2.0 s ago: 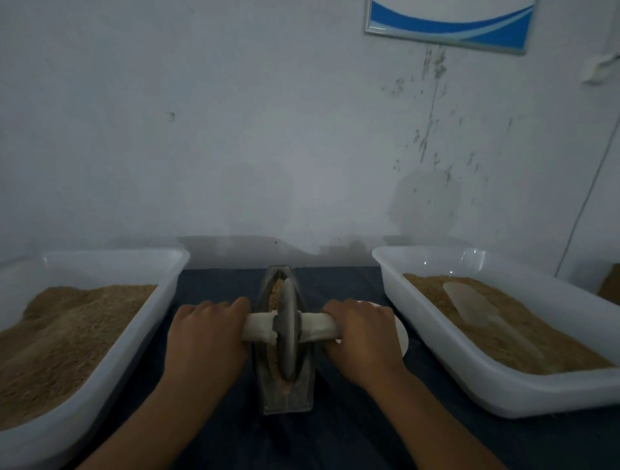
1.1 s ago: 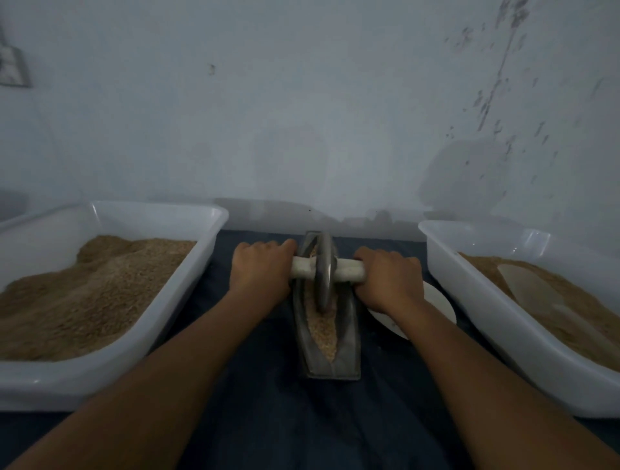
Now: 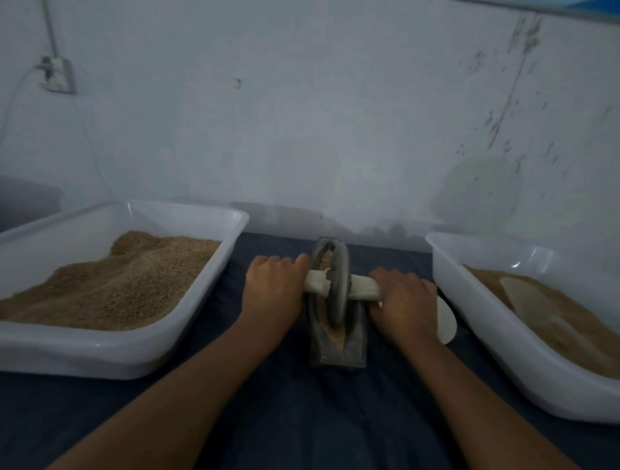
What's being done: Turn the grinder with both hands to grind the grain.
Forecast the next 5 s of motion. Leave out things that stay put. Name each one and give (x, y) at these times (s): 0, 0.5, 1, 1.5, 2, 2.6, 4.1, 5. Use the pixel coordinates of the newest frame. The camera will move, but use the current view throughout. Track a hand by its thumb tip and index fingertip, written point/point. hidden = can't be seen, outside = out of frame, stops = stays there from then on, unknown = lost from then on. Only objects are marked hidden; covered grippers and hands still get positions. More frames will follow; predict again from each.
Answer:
metal grinding wheel with wrapped handles: (339, 285) (338, 291) (339, 283) (337, 276) (339, 268) (338, 265) (340, 287) (339, 286)
left hand: (295, 283)/(297, 273) (289, 294)/(294, 285) (295, 280)/(297, 272) (294, 268)/(297, 262) (300, 258)/(301, 252) (300, 254)/(302, 251) (295, 285)/(300, 275) (297, 287)/(299, 273)
right hand: (371, 298)/(373, 290) (374, 299)/(376, 289) (372, 297)/(376, 289) (364, 286)/(369, 275) (365, 280)/(368, 273) (364, 278)/(365, 268) (378, 298)/(374, 292) (374, 299)/(372, 290)

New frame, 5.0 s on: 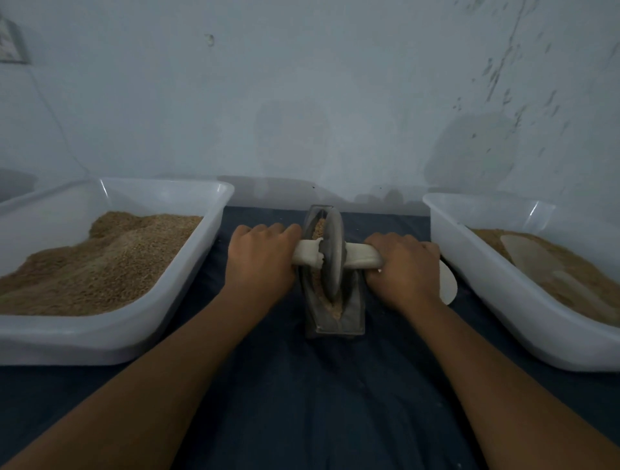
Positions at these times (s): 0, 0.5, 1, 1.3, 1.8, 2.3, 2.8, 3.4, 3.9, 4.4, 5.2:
metal grinding wheel with wrapped handles: (333, 254) (331, 247) (330, 237) (331, 239) (333, 247) (330, 250) (331, 243) (332, 232) (332, 236) (332, 248) (336, 256)
left hand: (289, 259)/(291, 244) (290, 250)/(291, 233) (291, 237)/(291, 224) (293, 234)/(292, 223) (286, 251)/(288, 237) (283, 259)/(284, 248) (283, 243)/(288, 231) (287, 230)/(290, 220) (288, 235)/(289, 226) (285, 250)/(288, 239) (286, 257)/(288, 248)
right hand: (371, 265)/(368, 256) (363, 255)/(362, 245) (363, 250)/(359, 243) (364, 252)/(363, 246) (367, 258)/(367, 254) (368, 257)/(368, 254) (362, 253)/(365, 244) (360, 250)/(359, 237) (361, 249)/(362, 241) (368, 257)/(367, 251) (373, 264)/(374, 259)

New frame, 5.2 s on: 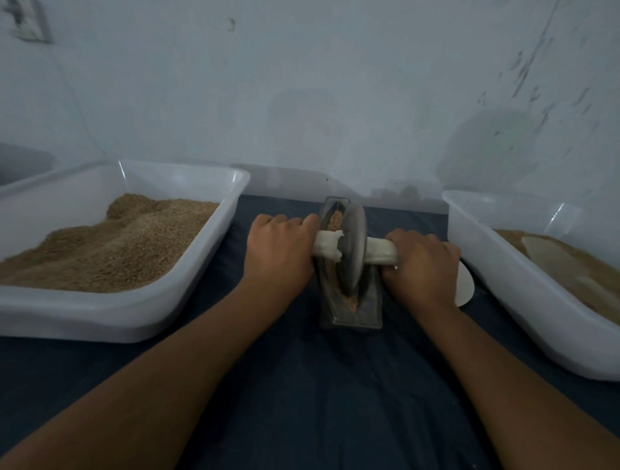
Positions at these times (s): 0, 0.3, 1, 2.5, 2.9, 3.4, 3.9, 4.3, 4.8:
metal grinding wheel with wrapped handles: (353, 248) (351, 239) (347, 223) (346, 249) (345, 239) (343, 229) (347, 236) (349, 244) (348, 246)
left hand: (301, 246)/(305, 238) (302, 241)/(305, 227) (308, 221)/(308, 205) (309, 245)/(308, 231) (317, 240)/(321, 212) (317, 226)/(325, 197) (310, 231)/(312, 216) (305, 242)/(312, 226) (307, 247)/(309, 231)
right hand: (389, 258)/(391, 253) (383, 250)/(385, 242) (374, 245)/(374, 230) (384, 263)/(388, 253) (379, 256)/(379, 234) (375, 243)/(373, 230) (377, 244)/(377, 236) (384, 258)/(383, 252) (384, 255)/(385, 249)

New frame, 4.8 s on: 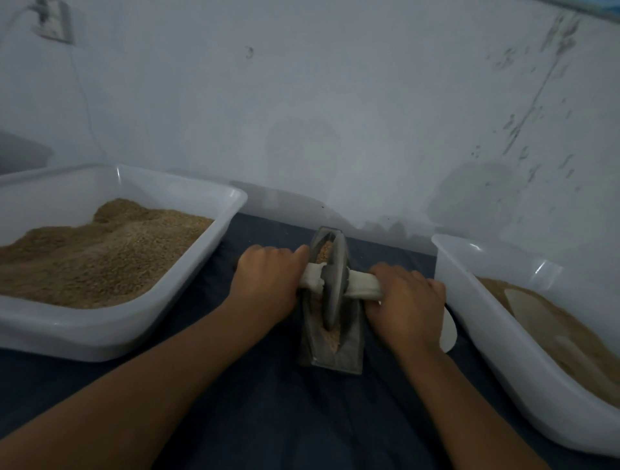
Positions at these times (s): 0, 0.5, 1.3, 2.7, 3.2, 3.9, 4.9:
metal grinding wheel with wrapped handles: (335, 280) (336, 269) (335, 265) (338, 282) stops
left hand: (294, 276)/(298, 260) (299, 255)/(305, 243) (299, 254)/(303, 244) (282, 272)/(287, 262) (295, 276)/(299, 262) (288, 277)/(295, 261) (290, 277)/(295, 257)
right hand: (371, 293)/(372, 287) (363, 281)/(366, 271) (362, 280)/(364, 272) (376, 299)/(372, 282) (363, 293)/(368, 285) (380, 296)/(375, 287) (357, 295)/(360, 276)

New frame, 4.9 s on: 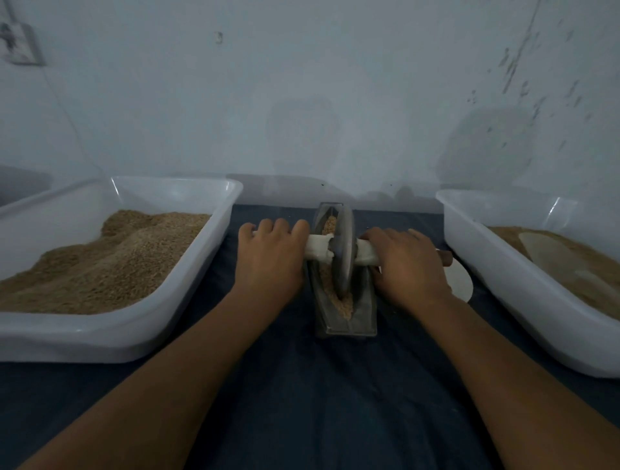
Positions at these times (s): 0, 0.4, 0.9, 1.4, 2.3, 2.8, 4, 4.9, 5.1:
metal grinding wheel with wrapped handles: (344, 250) (341, 240) (341, 229) (342, 239) (345, 254) (342, 243) (341, 242) (341, 243) (341, 237)
left hand: (297, 257)/(298, 236) (297, 245)/(300, 225) (297, 232)/(302, 212) (297, 240)/(301, 226) (292, 256)/(294, 246) (294, 245)/(298, 228) (295, 245)/(297, 232) (296, 239)/(300, 228) (296, 238)/(300, 219)
right hand: (366, 263)/(366, 244) (367, 245)/(361, 227) (366, 239)/(355, 204) (367, 242)/(358, 215) (375, 260)/(366, 241) (366, 245)/(361, 224) (367, 242)/(358, 224) (369, 244)/(364, 231) (365, 239)/(360, 223)

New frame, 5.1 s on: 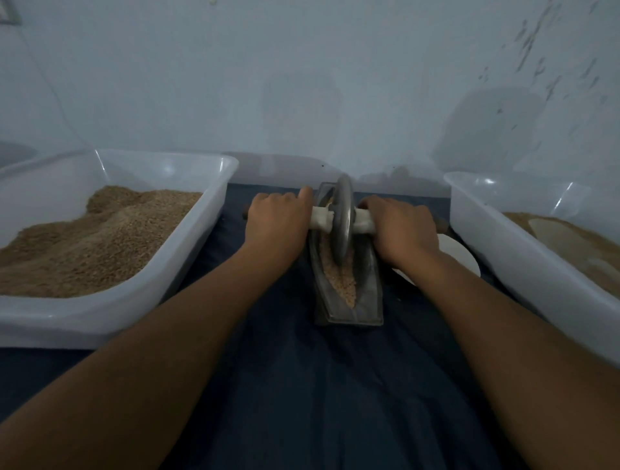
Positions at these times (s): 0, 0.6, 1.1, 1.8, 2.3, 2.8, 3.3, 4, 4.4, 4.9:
metal grinding wheel with wrapped handles: (343, 219) (343, 207) (345, 228) (345, 236) (342, 216) (343, 211) (345, 230) (345, 220) (336, 207) (342, 226)
left hand: (295, 219)/(300, 199) (298, 202)/(306, 183) (296, 228)/(301, 214) (296, 243)/(299, 223) (296, 214)/(304, 193) (299, 206)/(308, 183) (298, 232)/(304, 216) (298, 220)/(304, 201) (295, 212)/(302, 186) (296, 229)/(302, 214)
right hand: (369, 221)/(363, 205) (367, 220)/(359, 192) (375, 234)/(367, 214) (377, 248)/(375, 232) (368, 225)/(365, 203) (369, 225)/(362, 197) (377, 237)/(371, 216) (373, 228)/(366, 206) (365, 219)/(358, 195) (372, 229)/(368, 214)

